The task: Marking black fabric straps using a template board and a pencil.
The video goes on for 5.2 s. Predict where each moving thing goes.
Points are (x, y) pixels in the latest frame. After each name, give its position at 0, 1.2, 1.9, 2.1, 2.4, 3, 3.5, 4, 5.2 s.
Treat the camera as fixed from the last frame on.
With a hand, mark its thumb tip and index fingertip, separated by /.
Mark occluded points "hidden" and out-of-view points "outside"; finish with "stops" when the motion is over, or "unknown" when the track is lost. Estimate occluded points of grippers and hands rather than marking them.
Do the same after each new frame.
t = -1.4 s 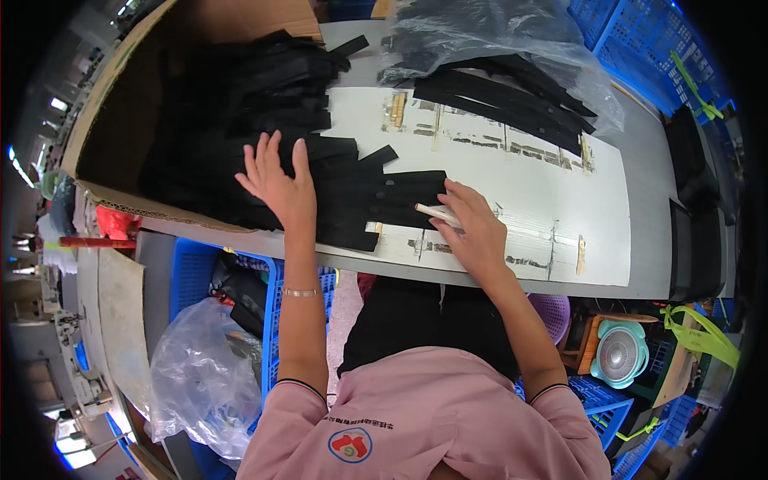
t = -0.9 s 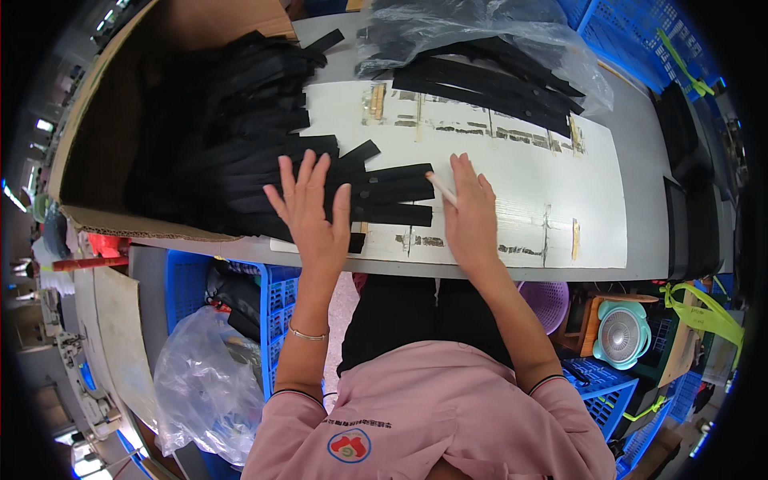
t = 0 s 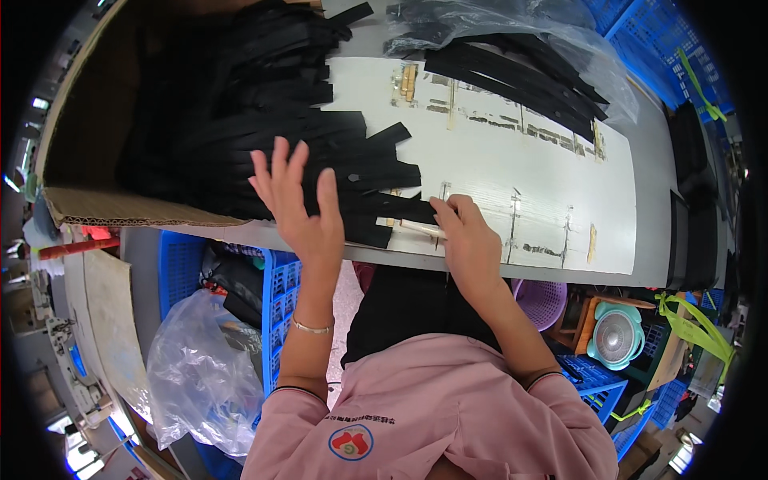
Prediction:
white pencil: (422, 228) (592, 236) (612, 237) (620, 234) (604, 230) (572, 273) (527, 231) (497, 220) (510, 237)
black fabric strap: (360, 204) (503, 225) (507, 226) (513, 224) (519, 222) (524, 224) (510, 220) hidden (501, 219)
left hand: (331, 173)/(313, 146) (434, 233)/(427, 197) (443, 257)/(432, 214) (441, 257)/(427, 212) (426, 256)/(412, 212) (418, 254)/(407, 211) (436, 255)/(420, 212) unknown
right hand: (438, 225)/(439, 203) (573, 239)/(568, 238) (591, 242)/(588, 236) (596, 241)/(594, 234) (591, 235)/(591, 228) (581, 259)/(586, 242) (502, 205)/(480, 211) (455, 206)/(456, 206) (466, 227)/(468, 230)

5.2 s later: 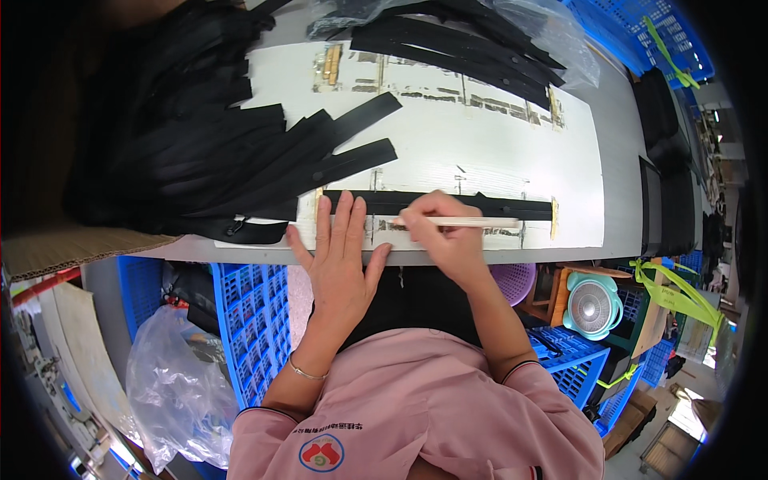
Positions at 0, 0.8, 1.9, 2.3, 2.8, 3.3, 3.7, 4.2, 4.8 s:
white pencil: (458, 222) (501, 210) (568, 209) (554, 208) (553, 211) (565, 216) (531, 226) (538, 233) (538, 266)
black fabric strap: (442, 204) (447, 206) (444, 204) (444, 206) (438, 206) (444, 206) (441, 200) (466, 136) (462, 131)
black fabric strap: (314, 175) (314, 175) (314, 175) (314, 175) (314, 175) (314, 175) (301, 173) (403, 206) (445, 203)
left hand: (383, 247)/(358, 203) (436, 243)/(437, 209) (435, 218)/(440, 209) (504, 218)/(510, 210) (502, 217)/(508, 210) (491, 216)/(498, 203) (344, 162)/(340, 146) (472, 209)/(476, 199) (400, 229)/(402, 203)
right hand: (407, 215)/(409, 218) (465, 193)/(467, 199) (541, 190)/(532, 200) (528, 193)/(521, 202) (530, 200)/(523, 210) (539, 203)/(529, 210) (501, 204)/(518, 198) (518, 199)/(529, 187) (531, 236)/(540, 221)

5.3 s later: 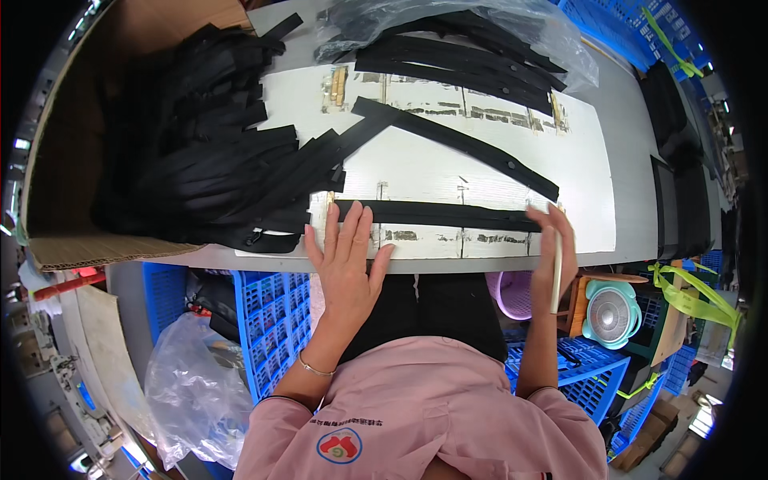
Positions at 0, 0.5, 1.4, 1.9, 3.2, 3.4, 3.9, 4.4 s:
white pencil: (557, 262) (443, 204) (434, 208) (488, 242) (510, 221) (508, 222) (553, 228) (564, 219)
left hand: (385, 248)/(367, 212) (392, 248)/(370, 213) (393, 247)/(372, 214) (386, 249)/(367, 215) (451, 226)/(454, 217) (451, 226)/(454, 217) (447, 226)/(451, 218) (508, 231)/(512, 220)
right hand: (546, 227)/(546, 206) (399, 197)/(395, 199) (390, 211)/(392, 217) (468, 221)/(469, 207) (473, 205)/(474, 210) (471, 210)/(473, 220) (512, 213)/(508, 222) (539, 201)/(530, 209)

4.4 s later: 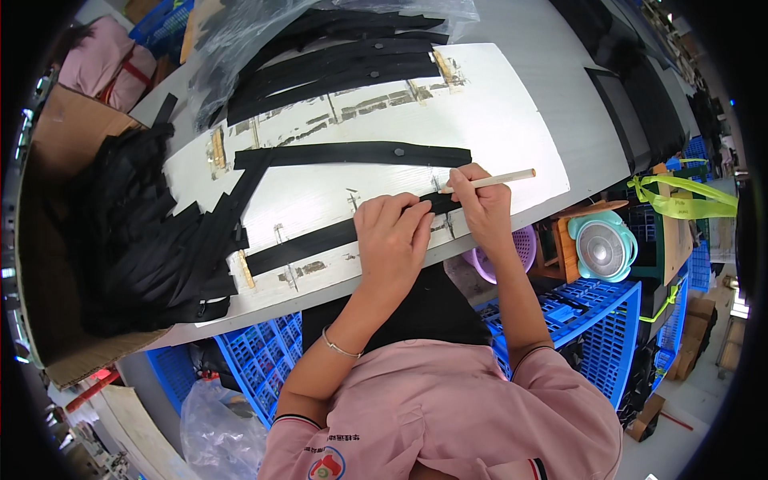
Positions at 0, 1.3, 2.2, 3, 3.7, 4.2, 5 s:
white pencil: (490, 181) (468, 208) (469, 253) (455, 233) (338, 229) (336, 233) (418, 201)
black fabric strap: (360, 228) (357, 227) (368, 104) stops
black fabric strap: (234, 206) (227, 217) (338, 237) (352, 231) stops
left hand: (426, 219)/(425, 207) (245, 202)/(234, 192) (369, 237)/(367, 214) (315, 279)/(283, 255) (320, 277)/(288, 254) (321, 276)/(290, 254) (356, 274)/(329, 240)
right hand: (453, 174)/(448, 184) (427, 201)/(435, 193) (447, 232)/(455, 209) (408, 214)/(400, 203) (298, 237)/(300, 234) (301, 248)/(305, 250) (380, 200)/(377, 208)

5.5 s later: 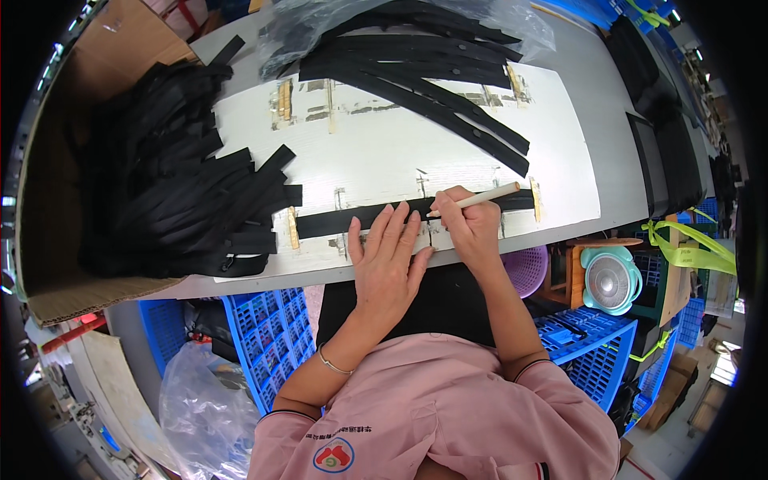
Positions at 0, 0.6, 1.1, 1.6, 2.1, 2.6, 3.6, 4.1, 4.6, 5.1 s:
white pencil: (476, 199) (548, 195) (534, 191) (533, 192) (556, 241) (542, 438) (501, 250) (529, 242) (480, 224) (403, 203)
black fabric strap: (415, 210) (416, 208) (411, 210) (412, 210) (425, 121) stops
black fabric strap: hidden hidden hidden hidden hidden (213, 211) (388, 217) (416, 209) stops
left hand: (425, 252)/(415, 216) (420, 251)/(412, 217) (486, 212)/(489, 201) (482, 211)/(484, 201) (317, 185)/(308, 164) (276, 189)/(270, 180) (423, 209)/(425, 177) (380, 254)/(355, 215) (362, 253)/(333, 218) (367, 252)/(337, 216)
right hand: (443, 195)/(435, 203) (519, 182)/(505, 189) (508, 181)/(499, 186) (506, 188)/(500, 197) (534, 220)/(511, 232) (568, 459)/(554, 476) (474, 241)/(491, 215) (513, 226)/(527, 203) (452, 205)/(432, 195) (361, 201)/(361, 201)

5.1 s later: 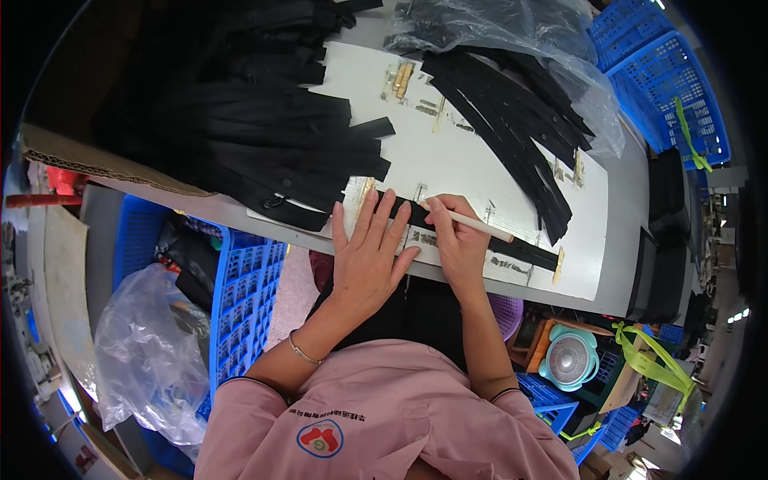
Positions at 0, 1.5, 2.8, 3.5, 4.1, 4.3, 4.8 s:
white pencil: (469, 222) (524, 246) (570, 261) (556, 260) (558, 262) (561, 263) (570, 268)
black fabric strap: (473, 232) (468, 233) (470, 234) (471, 235) (468, 233) (469, 233) (485, 174)
left hand: (413, 250)/(405, 206) (450, 272)/(456, 225) (453, 270)/(461, 235) (516, 257)/(520, 251) (515, 257)/(521, 251) (514, 263)/(522, 249) (515, 222)/(522, 191)
right hand: (434, 204)/(430, 203) (504, 226)/(494, 231) (555, 244)/(543, 250) (541, 242)/(533, 244) (541, 250)/(531, 256) (543, 252)/(533, 259) (558, 250)/(546, 255)

